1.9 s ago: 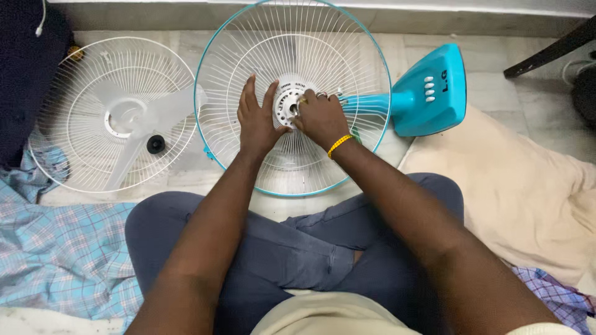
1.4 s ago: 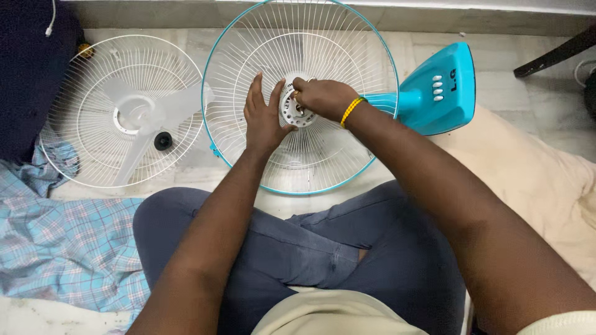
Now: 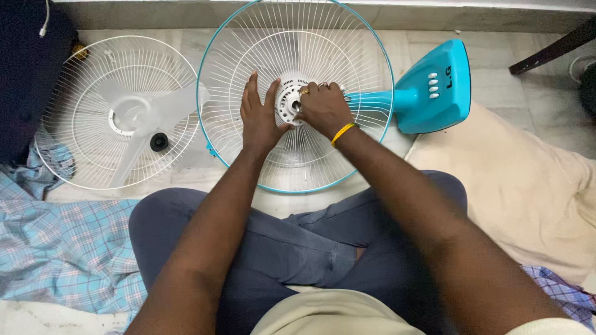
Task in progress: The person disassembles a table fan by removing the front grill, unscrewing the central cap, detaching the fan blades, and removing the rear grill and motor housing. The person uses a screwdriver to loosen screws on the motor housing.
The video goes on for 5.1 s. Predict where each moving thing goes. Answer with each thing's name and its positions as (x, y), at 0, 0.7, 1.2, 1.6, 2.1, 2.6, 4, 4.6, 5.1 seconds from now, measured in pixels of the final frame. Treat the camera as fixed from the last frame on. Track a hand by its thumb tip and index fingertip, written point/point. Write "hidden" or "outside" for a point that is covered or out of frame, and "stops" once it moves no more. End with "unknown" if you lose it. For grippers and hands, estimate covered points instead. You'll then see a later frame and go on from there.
left hand: (295, 130)/(277, 80) (298, 127)/(277, 77) (295, 129)/(277, 79) (295, 130)/(276, 79) (292, 125)/(275, 79) (293, 118)/(278, 75) (296, 131)/(285, 72) stops
right hand: (298, 119)/(306, 94) (304, 116)/(297, 90) (305, 104)/(296, 87) (297, 118)/(310, 97) (287, 122)/(305, 95) (289, 114)/(297, 87) (296, 116)/(295, 91) (301, 113)/(304, 85) (293, 111)/(287, 102)

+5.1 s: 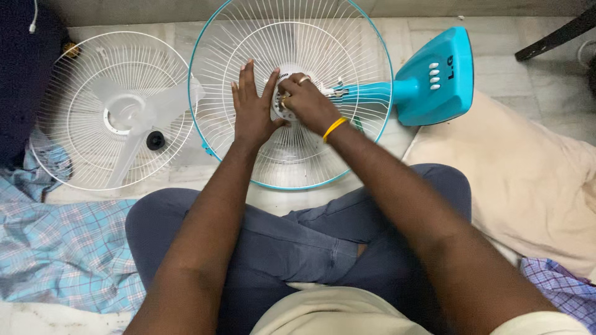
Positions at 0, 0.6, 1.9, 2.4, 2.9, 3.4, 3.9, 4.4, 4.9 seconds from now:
right hand: (289, 109)/(283, 100) (294, 105)/(285, 97) (286, 108)/(300, 85) (287, 119)/(285, 97) (283, 106)/(292, 81) (279, 112)/(279, 94) (280, 108)/(278, 97) (283, 118)/(284, 89) (281, 109)/(290, 86)

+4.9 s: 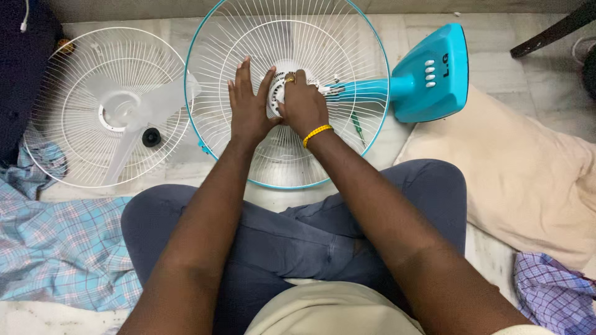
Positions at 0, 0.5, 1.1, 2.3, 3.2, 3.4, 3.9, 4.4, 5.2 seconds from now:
left hand: (289, 120)/(274, 66) (292, 124)/(274, 67) (289, 124)/(275, 72) (289, 128)/(276, 76) stops
right hand: (280, 107)/(290, 84) (279, 102)/(294, 79) (281, 108)/(291, 84) (283, 115)/(290, 92) (281, 118)/(293, 91) (282, 123)/(279, 102) (282, 116)/(281, 109) (281, 129)/(285, 93) (281, 122)/(279, 109)

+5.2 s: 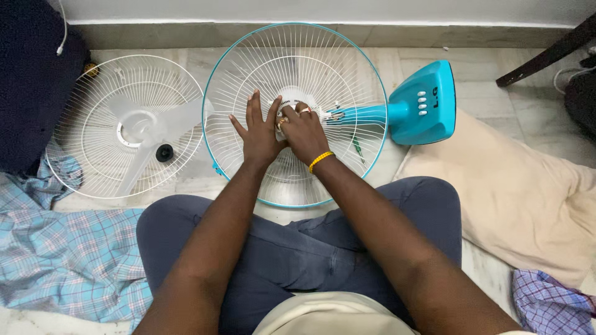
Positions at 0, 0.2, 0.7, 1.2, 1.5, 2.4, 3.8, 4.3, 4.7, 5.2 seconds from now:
white plastic locking nut: hidden (289, 129) (290, 141) (299, 131) (308, 129) (296, 126) (208, 104) (173, 109) (173, 110) (172, 118)
teal-rimmed wire fan grill: (295, 115) (295, 115) (295, 122) (293, 127) (291, 132) (290, 134) (288, 127) stops
teal fan stand with white motor: (386, 114) (386, 114) (383, 118) (381, 121) (379, 121) (373, 120) stops
left hand: (293, 145)/(280, 97) (291, 146)/(280, 98) (290, 136)/(276, 101) (293, 153)/(273, 104) (292, 157)/(274, 107) (293, 143)/(276, 110) (196, 104)/(198, 104) (166, 112)/(167, 113) (168, 117)/(168, 118) (166, 119)/(169, 121)
right hand: (285, 137)/(283, 124) (290, 141)/(285, 122) (290, 149)/(283, 138) (300, 132)/(298, 123) (310, 128)/(305, 121) (302, 123)/(302, 118) (220, 114)/(220, 97) (181, 133)/(182, 109) (167, 126)/(175, 110) (170, 128)/(172, 111)

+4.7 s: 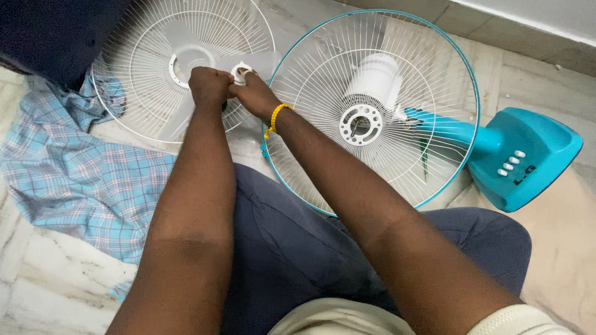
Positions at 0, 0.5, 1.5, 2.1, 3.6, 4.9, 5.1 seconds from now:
white plastic locking nut: (241, 73) (238, 83) (230, 113) stops
teal-rimmed wire fan grill: (367, 117) (367, 117) (367, 117) (350, 121) (350, 110) (212, 60) (211, 63)
left hand: (231, 79)/(230, 80) (228, 81)/(230, 83) (294, 64)/(291, 39) (264, 101)/(265, 91) (259, 56)/(265, 64) (137, 106)/(136, 99) (139, 110)/(140, 106)
right hand: (231, 89)/(239, 72) (233, 92)/(237, 73) (426, 80)/(422, 69) (439, 116)/(450, 93) (435, 133)/(440, 115) (293, 85)/(293, 65) (293, 91)/(298, 67)

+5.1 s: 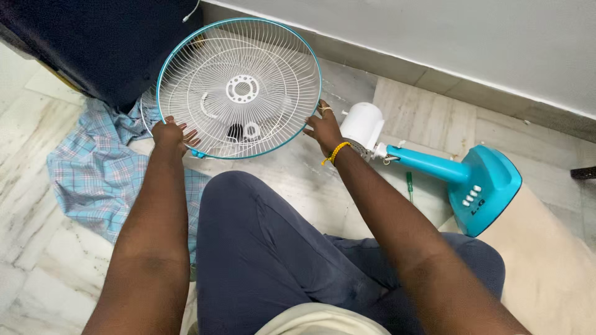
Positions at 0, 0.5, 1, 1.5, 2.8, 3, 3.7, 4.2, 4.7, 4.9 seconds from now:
teal fan stand with white motor: (433, 165) (433, 165) (433, 165) (433, 165) (433, 165) (433, 165) (429, 164) (426, 157) (429, 139) (421, 137)
left hand: (169, 123)/(170, 120) (177, 126)/(185, 126) (191, 128)/(188, 130) (191, 127)/(181, 138) (307, 95)/(304, 88) (336, 110)/(334, 101) (362, 162)/(336, 119) (352, 155)/(339, 117) (362, 154)/(354, 123) (380, 165)/(391, 147)
right hand: (309, 118)/(315, 99) (289, 125)/(296, 105) (289, 132)/(292, 114) (294, 135)/(299, 117) (336, 135)/(330, 117) (365, 140)/(359, 124) (416, 171)/(406, 153) (413, 175)/(411, 176) (424, 172)/(423, 159) (400, 181)/(407, 172)

